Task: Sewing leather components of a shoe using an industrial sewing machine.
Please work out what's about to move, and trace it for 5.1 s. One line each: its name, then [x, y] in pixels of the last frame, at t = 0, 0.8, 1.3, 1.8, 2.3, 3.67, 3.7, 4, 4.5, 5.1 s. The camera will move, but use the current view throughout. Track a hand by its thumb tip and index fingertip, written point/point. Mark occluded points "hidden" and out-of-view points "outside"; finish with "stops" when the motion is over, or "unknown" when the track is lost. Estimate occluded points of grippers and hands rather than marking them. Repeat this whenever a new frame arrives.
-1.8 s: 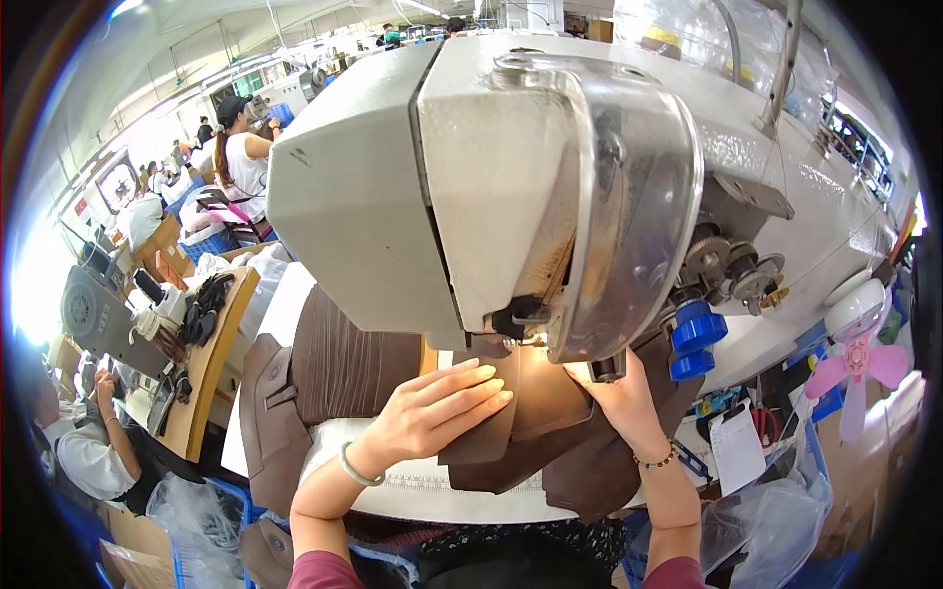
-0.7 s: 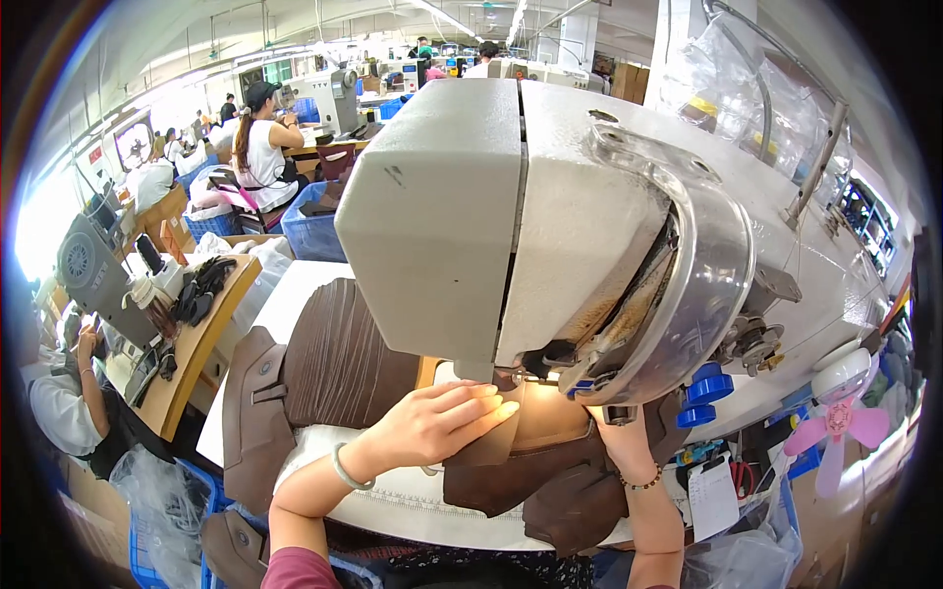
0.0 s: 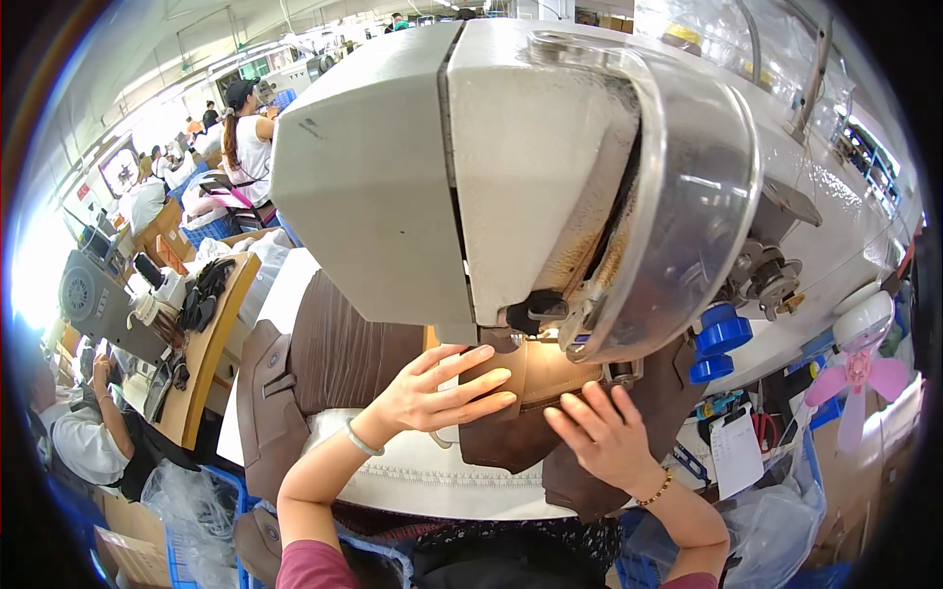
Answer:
brown leather shoe upper: [519, 403] [531, 425] [534, 413] [529, 397] [526, 396] [525, 394] [526, 393] [529, 396] stops
left hand: [477, 397]/[511, 391] [484, 416]/[508, 396] [485, 401]/[509, 380] [486, 391]/[516, 363] [481, 393]/[509, 371] [468, 384]/[505, 365] [469, 384]/[505, 366] [472, 387]/[505, 372] [475, 389]/[507, 369] [472, 378]/[509, 366]
right hand: [575, 418]/[560, 401] [558, 425]/[546, 416] [564, 417]/[548, 399] [567, 404]/[551, 385] [566, 415]/[553, 391] [571, 407]/[551, 379] [571, 407]/[551, 379] [572, 403]/[552, 376] [617, 354]/[603, 353] [610, 358]/[607, 341]

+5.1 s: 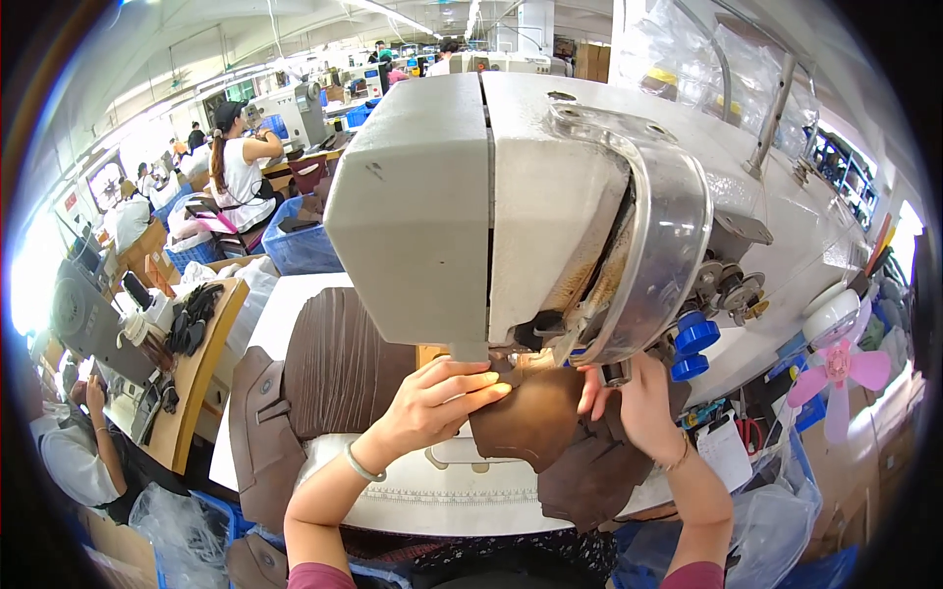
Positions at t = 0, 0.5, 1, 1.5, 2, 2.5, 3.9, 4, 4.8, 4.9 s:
brown leather shoe upper: [528, 409] [518, 418] [520, 409] [518, 407] [523, 405] [515, 405] [513, 391] stops
left hand: [468, 400]/[504, 386] [462, 406]/[501, 390] [461, 403]/[503, 382] [465, 401]/[504, 376] [475, 397]/[503, 374] [474, 395]/[479, 363] [476, 409]/[509, 384] stops
right hand: [598, 374]/[595, 359] [554, 414]/[537, 388] [556, 409]/[541, 381] [558, 406]/[540, 377] [559, 403]/[544, 376] [560, 405]/[541, 374] [870, 297]/[860, 285] [871, 299]/[862, 287] [728, 393]/[716, 399] [617, 379]/[599, 392]

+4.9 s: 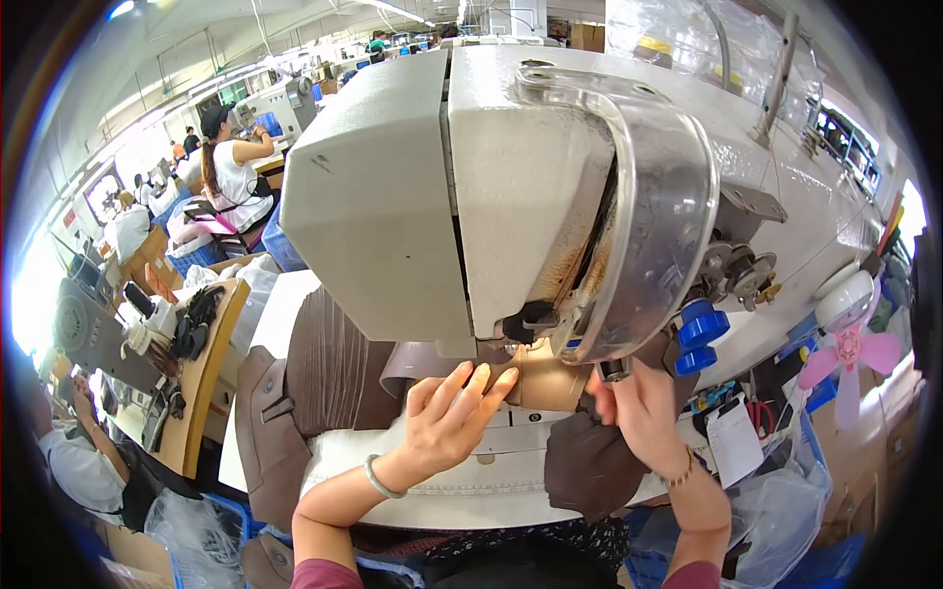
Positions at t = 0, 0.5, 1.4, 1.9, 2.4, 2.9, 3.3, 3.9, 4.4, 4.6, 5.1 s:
brown leather shoe upper: [513, 378] [511, 377] [504, 375] [500, 374] [496, 371] [495, 367] [495, 367] [480, 368] [408, 370] stops
left hand: [484, 399]/[507, 375] [488, 405]/[509, 374] [485, 401]/[503, 383] [491, 402]/[509, 384] [485, 396]/[507, 377] [498, 393]/[511, 374] [503, 387]/[510, 371] [492, 383]/[500, 372] [486, 378]/[497, 364] stops
right hand: [623, 367]/[606, 380] [596, 334]/[588, 345] [552, 401]/[543, 397] [553, 404]/[549, 398] [558, 403]/[551, 391] [554, 395]/[550, 381] [553, 396]/[558, 376] [563, 385]/[570, 365] [576, 375]/[582, 365] [580, 377]/[583, 371] [572, 376]/[580, 359]

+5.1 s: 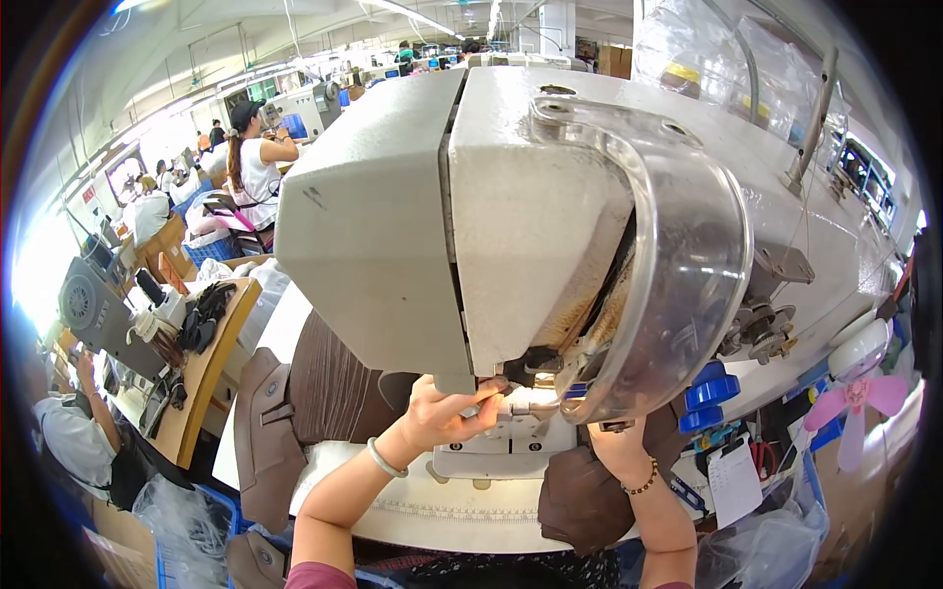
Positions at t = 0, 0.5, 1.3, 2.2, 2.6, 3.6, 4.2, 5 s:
brown leather shoe upper: [405, 389] [408, 387] [302, 246] [261, 434] [243, 422] [500, 514] [478, 510] [483, 506]
stack of sewn brown leather uppers: [267, 434] [267, 434] [267, 434] [259, 453] [242, 440] [496, 521] [481, 518] [485, 513]
blue-handled thread snips: [687, 493] [687, 493] hidden hidden hidden [715, 475] [520, 531] [496, 524]
left hand: [484, 401]/[496, 391] [486, 402]/[493, 391] [344, 291]/[334, 266] [230, 423]/[229, 409] [215, 448]/[199, 415] [425, 545]/[430, 500] [427, 537]/[433, 514] [465, 512]/[463, 507]
right hand: [574, 408]/[583, 391] [570, 401]/[576, 388] [611, 391]/[609, 379] [613, 399]/[607, 392] [636, 433]/[630, 422] [708, 489]/[713, 482] [507, 539]/[514, 513] [494, 532]/[501, 519]

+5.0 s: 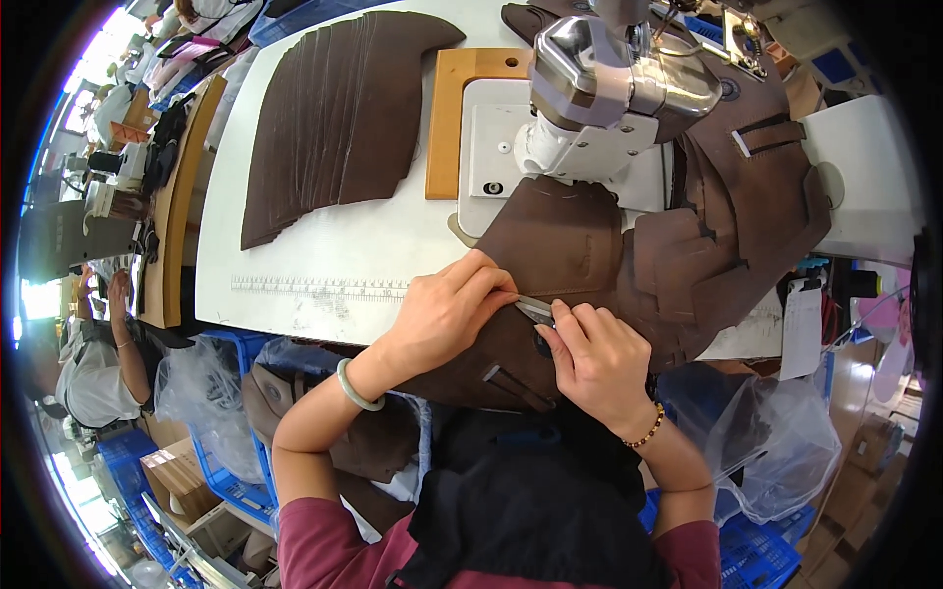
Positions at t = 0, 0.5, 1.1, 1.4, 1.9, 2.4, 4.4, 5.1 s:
brown leather shoe upper: [533, 287] [539, 285] [534, 283] [532, 282] [530, 283] [539, 286] [238, 332] [281, 449]
stack of sewn brown leather uppers: [530, 297] [537, 296] [533, 297] [531, 297] [526, 298] [538, 300] [223, 362] [297, 451]
blue-handled thread snips: [542, 312] [539, 311] [541, 310] [541, 307] [542, 308] [635, 287] [798, 360] [811, 308]
left hand: [508, 297]/[505, 289] [507, 298]/[506, 288] [505, 294]/[503, 284] [503, 286]/[498, 276] [494, 278]/[492, 271] [526, 290]/[544, 266] [285, 429]/[250, 397] [281, 430]/[272, 422]
right hand: [547, 328]/[558, 308] [545, 324]/[558, 310] [542, 320]/[559, 313] [544, 318]/[563, 313] [545, 316]/[564, 308] [622, 308]/[626, 281] [768, 336]/[775, 337] [803, 297]/[813, 291]

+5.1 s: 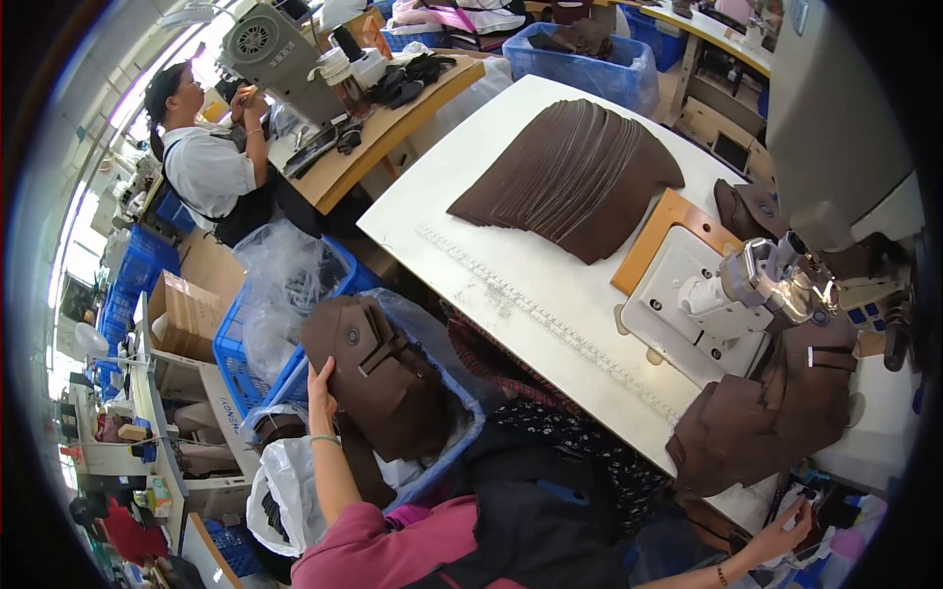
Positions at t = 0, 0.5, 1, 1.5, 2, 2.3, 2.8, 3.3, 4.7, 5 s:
brown leather shoe upper: [376, 368] [424, 370] stops
stack of sewn brown leather uppers: [380, 380] [428, 385] stops
curved brown leather strip: hidden hidden [599, 190] [599, 197] [611, 169] [613, 286] [676, 356] [685, 363] [697, 379] [697, 376]
brown leather panel with round dial: [818, 361] [818, 361] [807, 371] [829, 432] [761, 408] [750, 373] stops
left hand: [332, 358]/[326, 346] [352, 278]/[333, 258] [638, 192]/[624, 169] [636, 181]/[620, 153] [605, 133]/[603, 115] [616, 237]/[642, 224] [685, 349]/[677, 305] [685, 335]/[737, 325] [697, 355]/[750, 336] [700, 347]/[748, 327]
right hand: [798, 501]/[807, 501] [830, 421]/[838, 420] [820, 343]/[839, 334] [849, 430]/[859, 437] [792, 407]/[801, 407] [782, 373]/[787, 375] [772, 369]/[775, 374] [777, 370]/[779, 370] [779, 369]/[784, 348] [775, 369]/[782, 356]

